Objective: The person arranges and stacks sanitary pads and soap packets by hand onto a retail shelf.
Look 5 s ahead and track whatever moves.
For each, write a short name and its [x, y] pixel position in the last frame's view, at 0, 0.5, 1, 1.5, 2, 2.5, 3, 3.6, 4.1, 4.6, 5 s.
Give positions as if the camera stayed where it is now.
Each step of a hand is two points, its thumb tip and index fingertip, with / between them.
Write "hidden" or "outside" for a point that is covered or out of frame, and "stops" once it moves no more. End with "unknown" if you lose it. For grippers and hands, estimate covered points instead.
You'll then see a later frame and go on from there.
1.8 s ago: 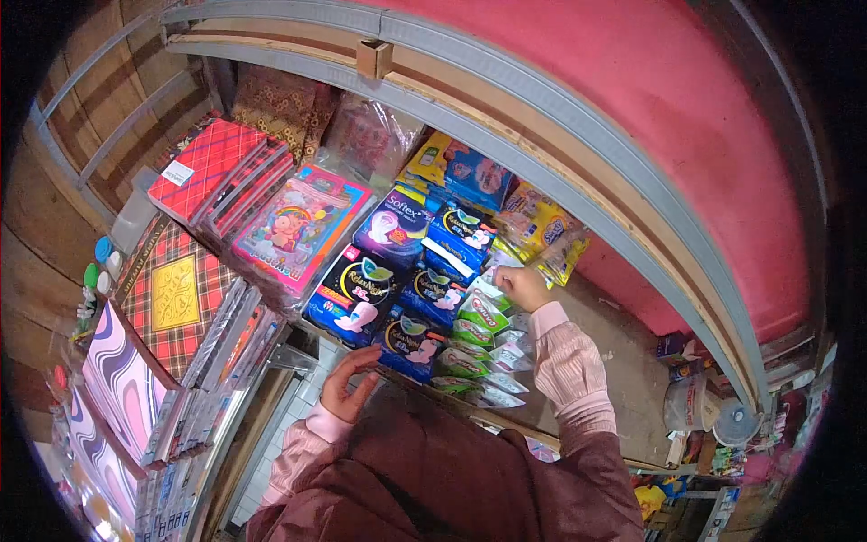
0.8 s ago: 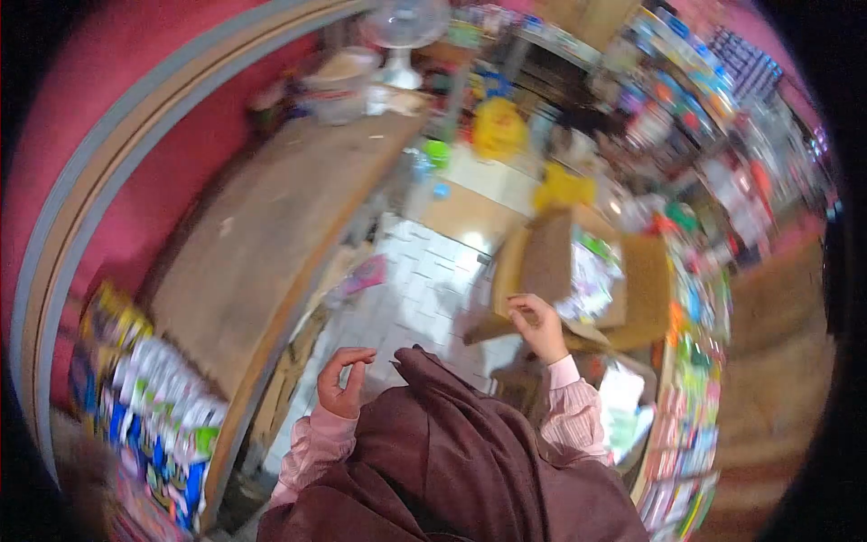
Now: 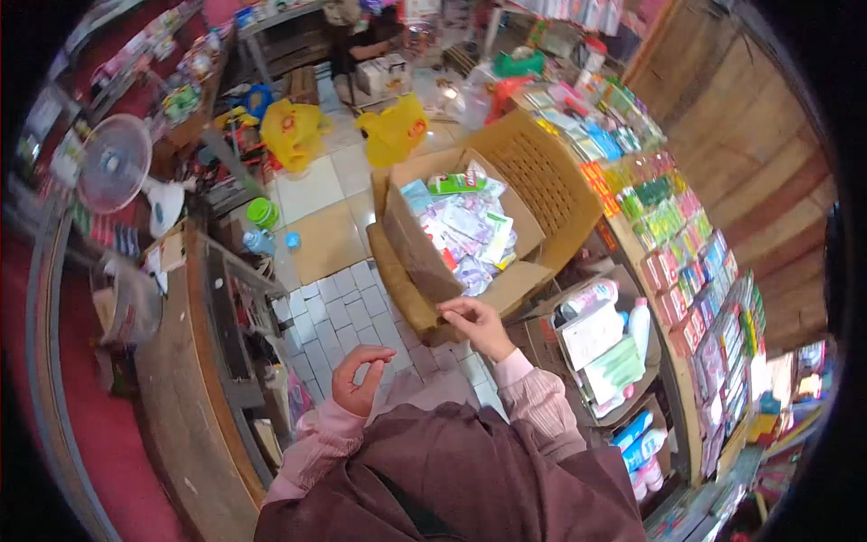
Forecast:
red and white Lifebuoy soap pouch: [447, 257] [440, 238] [452, 222] [411, 284] [426, 274] [440, 250] [382, 360] outside outside stops
green and white soap pouch: [496, 237] [496, 237] [496, 237] [496, 238] [495, 244] [461, 234] [371, 325] outside outside outside outside
left hand: [379, 363]/[388, 356] [441, 280]/[447, 275] [436, 260]/[411, 249] [401, 294]/[399, 292] [415, 281]/[413, 278] [431, 252]/[431, 249] [373, 370]/[361, 360] outside outside outside outside
right hand: [450, 317]/[446, 310] [455, 239]/[454, 235] [465, 240]/[464, 241] [504, 228]/[502, 226] [504, 237]/[505, 237] [475, 214]/[470, 214] [393, 324]/[379, 320] outside outside outside outside

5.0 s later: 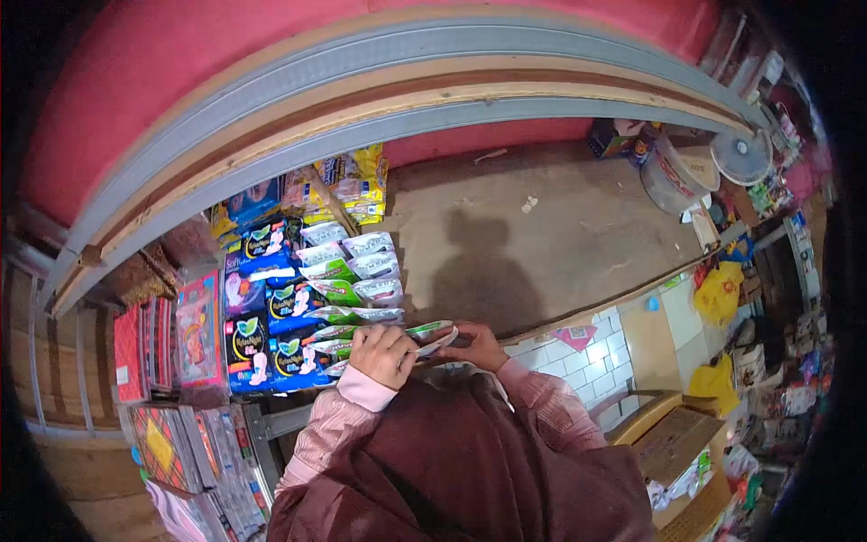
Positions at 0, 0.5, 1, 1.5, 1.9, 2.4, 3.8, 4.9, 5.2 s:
lilac Yumeda soap pouch: hidden hidden hidden hidden hidden hidden [694, 471] [681, 476] [711, 475]
left hand: [412, 355]/[410, 350] [414, 353]/[411, 340] [408, 344]/[410, 337] [457, 405]/[463, 397] [600, 521]/[611, 519] [663, 515]/[670, 515] [700, 488]/[702, 484] [702, 467]/[695, 466] [699, 469]/[694, 467]
right hand: [442, 354]/[437, 338] [453, 351]/[450, 332] [450, 348]/[452, 333] [512, 395]/[522, 373] [592, 500]/[602, 486] [641, 507]/[644, 499] [685, 494]/[683, 489] [680, 480]/[678, 480] [715, 468]/[712, 465]

